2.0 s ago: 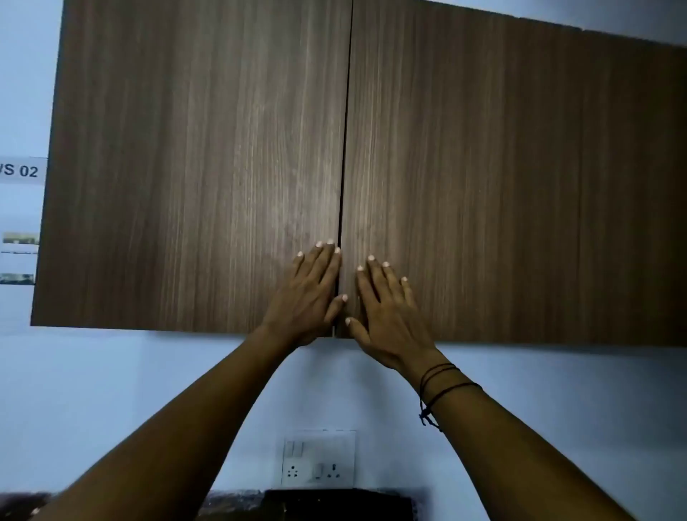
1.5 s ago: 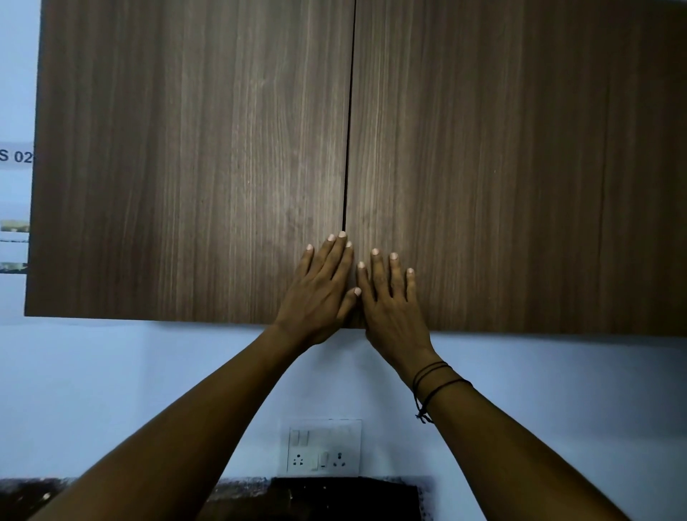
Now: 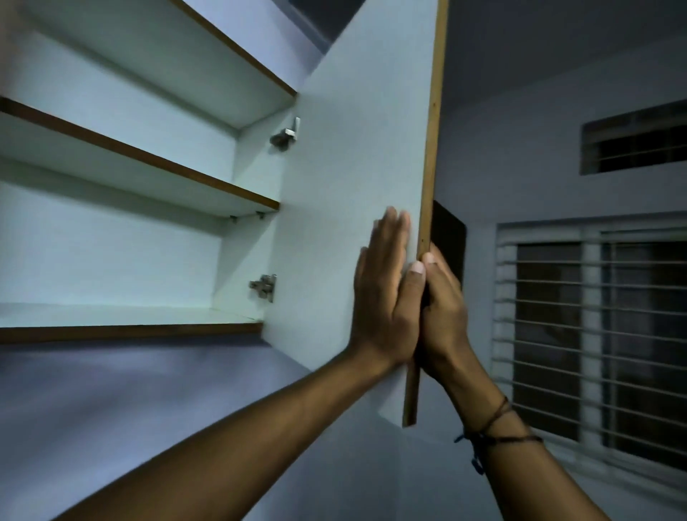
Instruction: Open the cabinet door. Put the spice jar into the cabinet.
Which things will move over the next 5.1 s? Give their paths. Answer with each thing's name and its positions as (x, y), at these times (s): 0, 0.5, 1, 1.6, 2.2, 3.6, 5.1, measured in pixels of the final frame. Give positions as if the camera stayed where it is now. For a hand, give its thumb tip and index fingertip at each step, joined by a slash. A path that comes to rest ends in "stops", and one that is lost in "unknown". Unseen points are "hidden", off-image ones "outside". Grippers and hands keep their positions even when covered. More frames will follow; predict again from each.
wood-grain cabinet door with white inside: (349, 185) (381, 212) (386, 212) (338, 226) (338, 226) hidden hidden
left hand: (414, 261)/(399, 215) (477, 291)/(468, 251) (418, 284)/(409, 240) (82, 239)/(83, 191) outside unknown
right hand: (426, 253)/(400, 231) (485, 289)/(460, 292) (420, 284)/(430, 248) (66, 232)/(94, 204) outside unknown

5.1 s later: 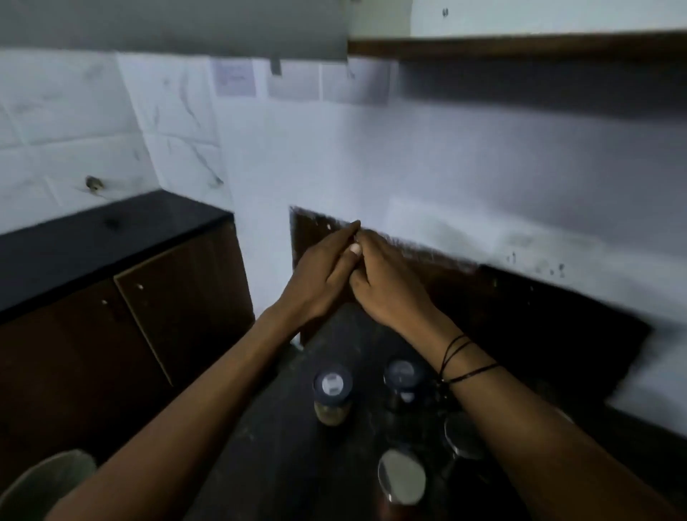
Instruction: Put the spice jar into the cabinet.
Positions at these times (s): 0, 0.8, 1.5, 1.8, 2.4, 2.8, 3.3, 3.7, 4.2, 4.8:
grey-lidded garam masala jar: (333, 394) (333, 391) (343, 371) (348, 370) (359, 349) (375, 231) (415, 31) outside outside outside
left hand: (356, 246)/(359, 222) (335, 387)/(332, 370) (329, 347)/(340, 359) (344, 343)/(363, 356) (350, 325)/(369, 337) (368, 207)/(398, 218) (401, 29)/(423, 32) outside (406, 9)/outside (398, 10)/outside
right hand: (355, 263)/(353, 237) (324, 416)/(342, 388) (370, 369)/(381, 350) (378, 364)/(370, 357) (380, 345)/(373, 334) (402, 227)/(398, 214) (460, 25)/(458, 24) outside (407, 27)/(410, 4) (420, 19)/(426, 6)

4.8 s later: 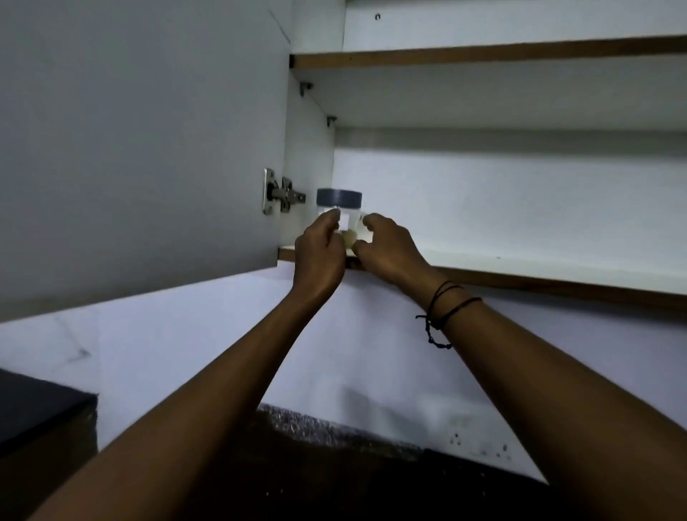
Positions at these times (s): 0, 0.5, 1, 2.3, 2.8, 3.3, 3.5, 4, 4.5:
steel-lidded red chilli powder jar: outside outside outside outside outside (500, 370) (491, 266) (412, 221) (389, 229)
left hand: (332, 237)/(350, 225) (381, 513)/(400, 493) outside outside outside (442, 310)/(462, 313) (439, 217)/(439, 230) (383, 196)/(396, 200) (370, 229)/(376, 219)
right hand: (354, 245)/(356, 232) outside/(374, 495) outside outside outside (527, 353)/(513, 316) (514, 249)/(516, 238) (427, 217)/(430, 208) (398, 237)/(393, 229)

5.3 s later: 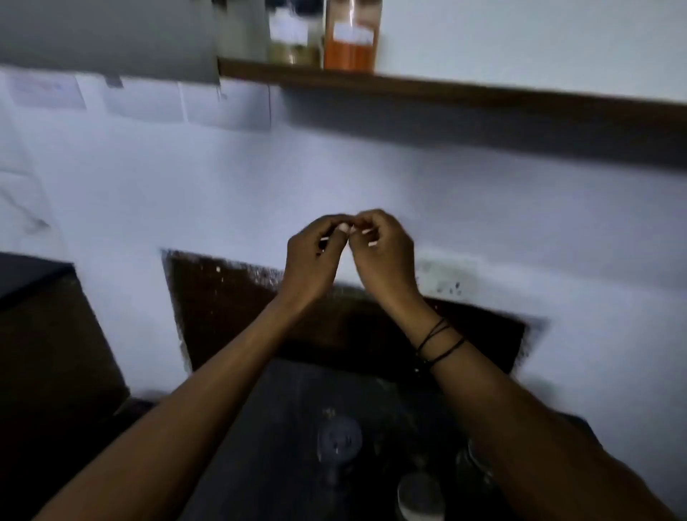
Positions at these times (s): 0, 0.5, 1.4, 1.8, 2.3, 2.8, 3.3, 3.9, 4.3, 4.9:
grey-lidded black pepper jar: (339, 449) (340, 444) (341, 418) (340, 445) (347, 463) (371, 313) (445, 14) (432, 18) (422, 35) (429, 30)
left hand: (341, 226)/(354, 222) (338, 436)/(349, 429) (313, 399)/(320, 410) (341, 420)/(331, 417) (332, 431)/(340, 433) (356, 285)/(356, 285) outside (400, 13)/outside (404, 45)/(404, 36) (474, 164)/(501, 155)
right hand: (352, 227)/(350, 223) (341, 450)/(341, 441) (357, 421)/(366, 400) (365, 427)/(356, 423) (373, 439)/(361, 436) (389, 310)/(383, 294) outside/(490, 13) (451, 44)/(444, 24) (424, 63)/(420, 55) (485, 169)/(481, 143)

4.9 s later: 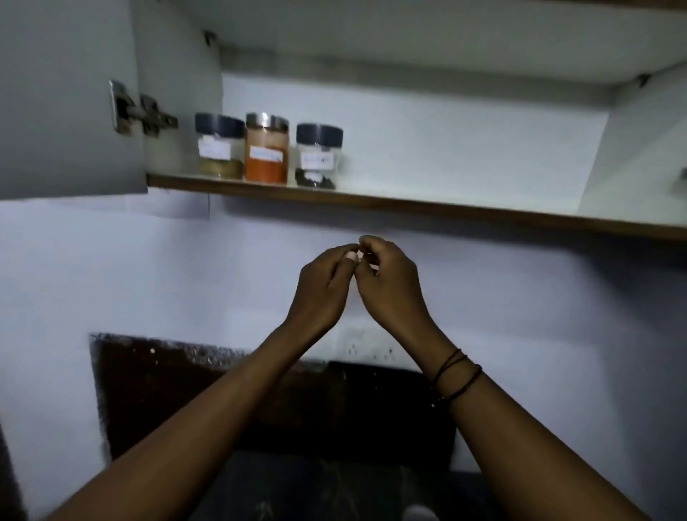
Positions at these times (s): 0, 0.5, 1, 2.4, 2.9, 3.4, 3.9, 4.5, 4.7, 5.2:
steel-lidded cloves jar: outside outside outside outside (395, 268) (392, 135) (373, 160) stops
left hand: (348, 255)/(369, 248) (366, 515)/outside outside (348, 500)/(367, 493) (366, 246)/(377, 247) (362, 118)/(368, 121) (356, 171)/(364, 166) (395, 196)/(402, 191) (412, 303)/(418, 290) outside
right hand: (360, 258)/(358, 238) outside/(367, 512) outside (396, 499)/(375, 497) (416, 268)/(409, 249) (413, 133)/(414, 132) (371, 179)/(384, 168) (401, 204)/(396, 194) (411, 315)/(405, 299) outside

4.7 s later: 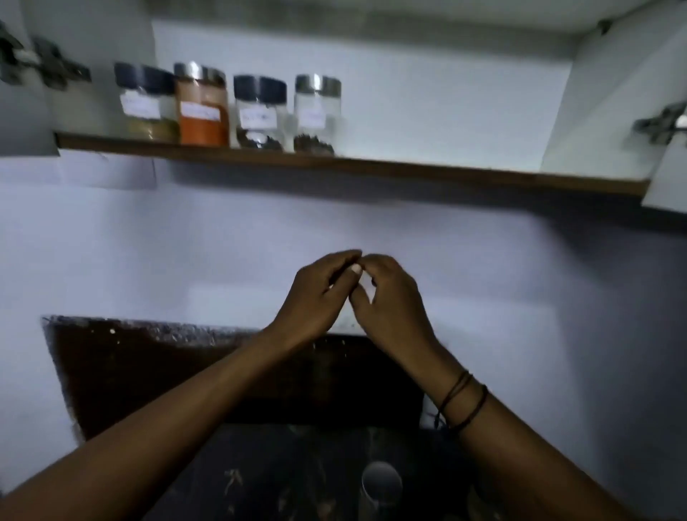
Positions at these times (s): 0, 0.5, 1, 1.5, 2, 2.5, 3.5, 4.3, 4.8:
steel-lidded cinnamon jar: outside outside outside outside outside (395, 455) (391, 107) (374, 119) (378, 111)
left hand: (354, 266)/(362, 253) outside outside outside outside (378, 400)/(379, 405) (373, 85)/(365, 77) (368, 134)/(363, 128) (385, 140)/(384, 130)
right hand: (353, 279)/(348, 263) outside outside outside outside (410, 414)/(386, 407) (408, 106)/(397, 99) (385, 143)/(397, 132) (396, 155)/(395, 143)

